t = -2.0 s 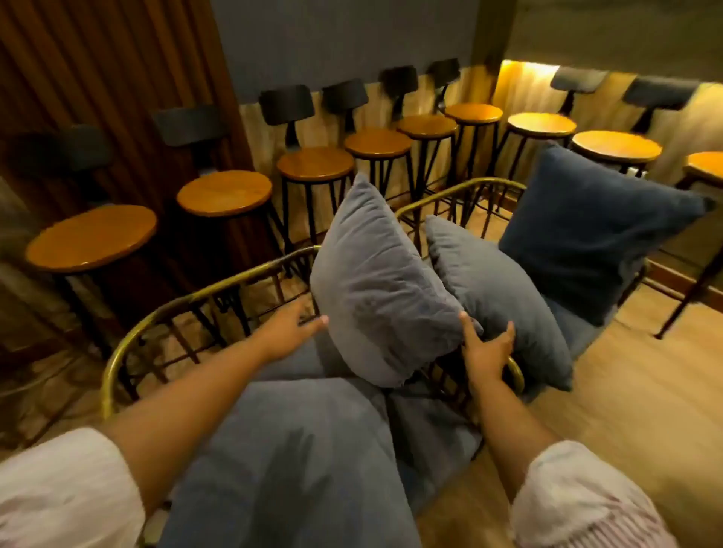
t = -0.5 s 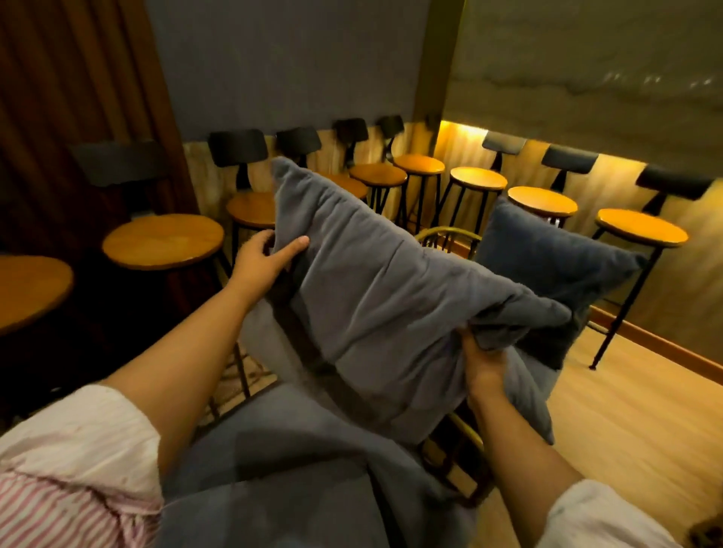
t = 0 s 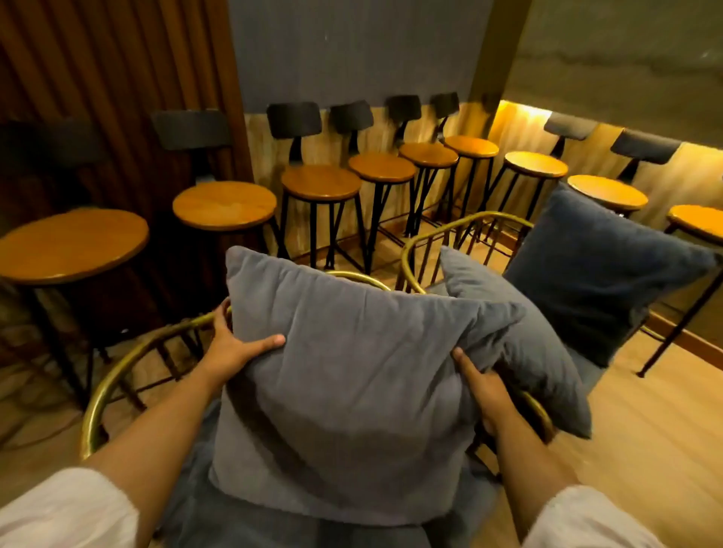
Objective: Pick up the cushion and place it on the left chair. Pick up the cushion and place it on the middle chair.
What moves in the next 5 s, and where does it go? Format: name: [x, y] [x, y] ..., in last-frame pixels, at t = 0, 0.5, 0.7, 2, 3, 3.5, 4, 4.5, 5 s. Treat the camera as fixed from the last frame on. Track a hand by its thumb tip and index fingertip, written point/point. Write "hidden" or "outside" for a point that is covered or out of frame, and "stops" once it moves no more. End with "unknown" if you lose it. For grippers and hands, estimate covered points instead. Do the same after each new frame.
grey velvet cushion: [350, 390] [362, 381] [371, 369] [563, 302] [491, 305] [483, 291] stops
blue-grey velvet cushion: [294, 531] [294, 531] [294, 531] [294, 531] [294, 531] [294, 531] [294, 531] outside outside
left hand: [295, 336]/[237, 301] [295, 395]/[274, 363] [302, 376]/[276, 354] [589, 244]/[528, 238] [511, 248]/[472, 247] [544, 336]/[508, 322] [411, 535]/[348, 543] outside outside
right hand: [455, 345]/[465, 343] [427, 441]/[441, 421] [439, 433]/[455, 409] outside [602, 264]/[613, 262] [555, 304]/[540, 280] [425, 433]/[407, 400] [367, 485]/[388, 453] [376, 475]/[396, 458]

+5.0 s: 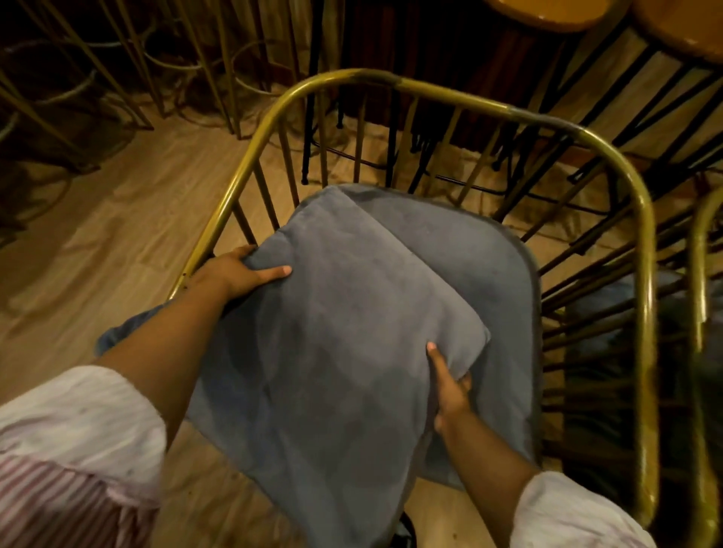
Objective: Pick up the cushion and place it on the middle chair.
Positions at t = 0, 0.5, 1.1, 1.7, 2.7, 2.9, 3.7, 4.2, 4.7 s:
grey velvet cushion: outside outside outside outside outside outside outside outside [623, 211]
blue-grey velvet cushion: [328, 362] [399, 340] [387, 363] [398, 349] stops
left hand: [294, 267]/[255, 246] [325, 293]/[302, 276] [320, 316]/[297, 298] [403, 311]/[380, 301] outside outside outside unknown
right hand: [429, 343]/[461, 361] [493, 308]/[536, 300] [481, 338]/[515, 333] [546, 334]/[550, 328] outside outside outside unknown

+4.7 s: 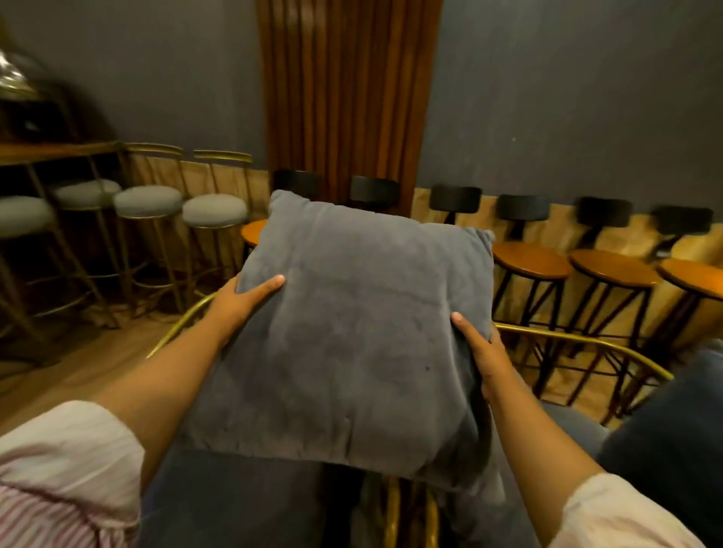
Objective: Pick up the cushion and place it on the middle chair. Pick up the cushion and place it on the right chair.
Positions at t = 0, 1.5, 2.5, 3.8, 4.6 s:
grey velvet cushion: [356, 339] [307, 320] [319, 316] stops
dark blue-grey velvet cushion: [678, 441] [678, 441] [678, 441] [678, 441] outside
left hand: [283, 276]/[268, 268] [257, 314]/[248, 310] [251, 324]/[250, 317] [648, 504]/[630, 461] outside/[714, 387]
right hand: [454, 311]/[467, 307] [338, 319]/[361, 324] [316, 332]/[333, 335] outside outside

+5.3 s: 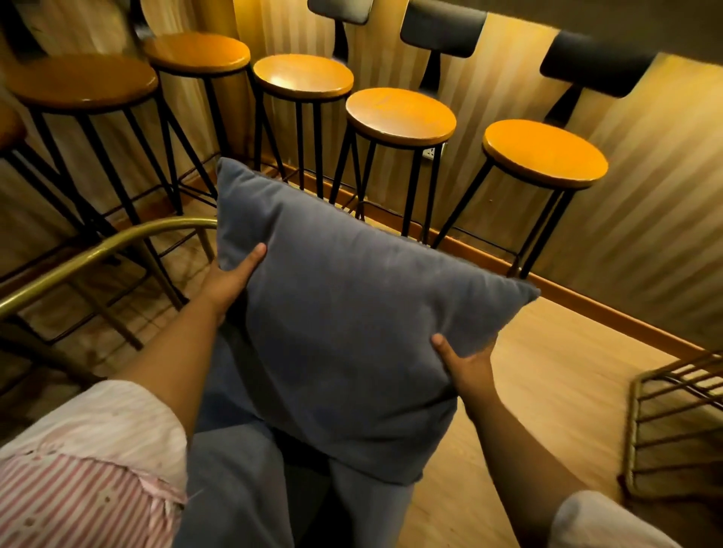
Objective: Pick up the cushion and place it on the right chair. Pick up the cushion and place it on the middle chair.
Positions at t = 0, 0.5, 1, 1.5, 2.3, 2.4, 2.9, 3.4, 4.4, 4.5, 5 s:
dark blue-grey velvet cushion: [350, 322] [361, 294] hidden hidden hidden hidden hidden hidden hidden hidden hidden
light grey velvet cushion: [232, 486] [232, 486] [232, 486] [232, 486] [232, 486] [232, 486] [232, 486] [232, 486] [232, 486] [232, 486] outside
left hand: [264, 241]/[240, 242] [64, 138]/[49, 134] unknown
right hand: [431, 331]/[484, 309] [589, 247]/[637, 210] unknown

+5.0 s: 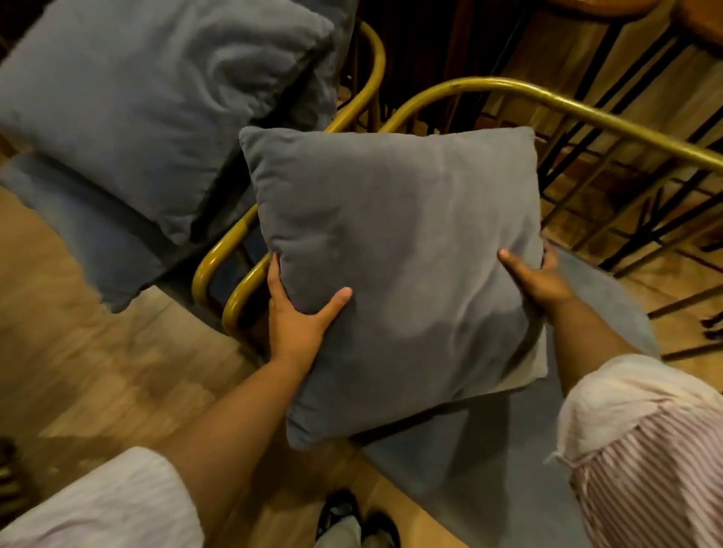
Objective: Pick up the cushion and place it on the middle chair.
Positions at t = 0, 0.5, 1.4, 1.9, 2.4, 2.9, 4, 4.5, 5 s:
dark blue-grey velvet cushion: [152, 96] [152, 96] [152, 96] [152, 96] [152, 96] [152, 96] [75, 20] outside [549, 245]
light grey velvet cushion: [407, 271] [477, 350] [477, 379] [429, 388] stops
left hand: [349, 286]/[274, 248] [435, 281]/[395, 220] [424, 310]/[388, 260] [404, 302]/[390, 276] outside outside outside outside outside/[384, 37]
right hand: [499, 249]/[533, 238] [622, 347]/[642, 354] [575, 375]/[648, 385] [519, 300]/[501, 326] [172, 90]/[218, 97] outside/[249, 57] outside/[209, 7] outside outside

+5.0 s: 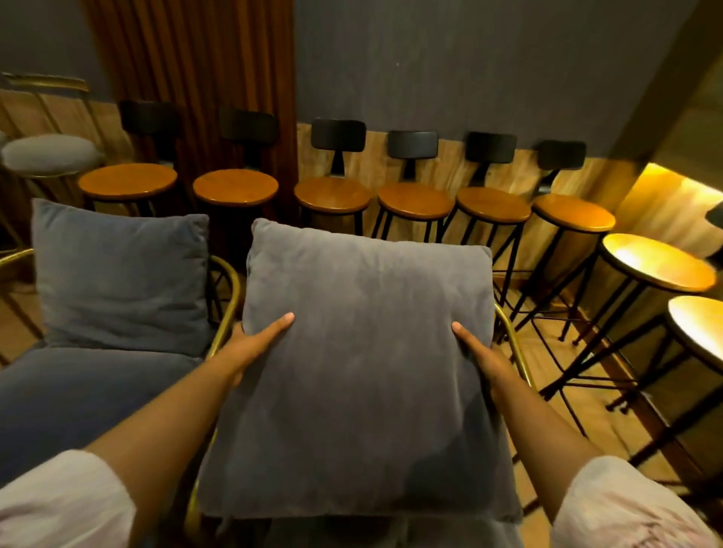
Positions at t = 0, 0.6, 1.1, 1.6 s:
dark blue-grey velvet cushion: [367, 373] [390, 246] [385, 262] [380, 291]
left hand: [293, 312]/[260, 310] [343, 236]/[316, 232] [336, 272]/[313, 262] [331, 299]/[305, 292]
right hand: [453, 321]/[459, 326] [448, 237]/[456, 243] [436, 276]/[452, 275] [425, 305]/[441, 303]

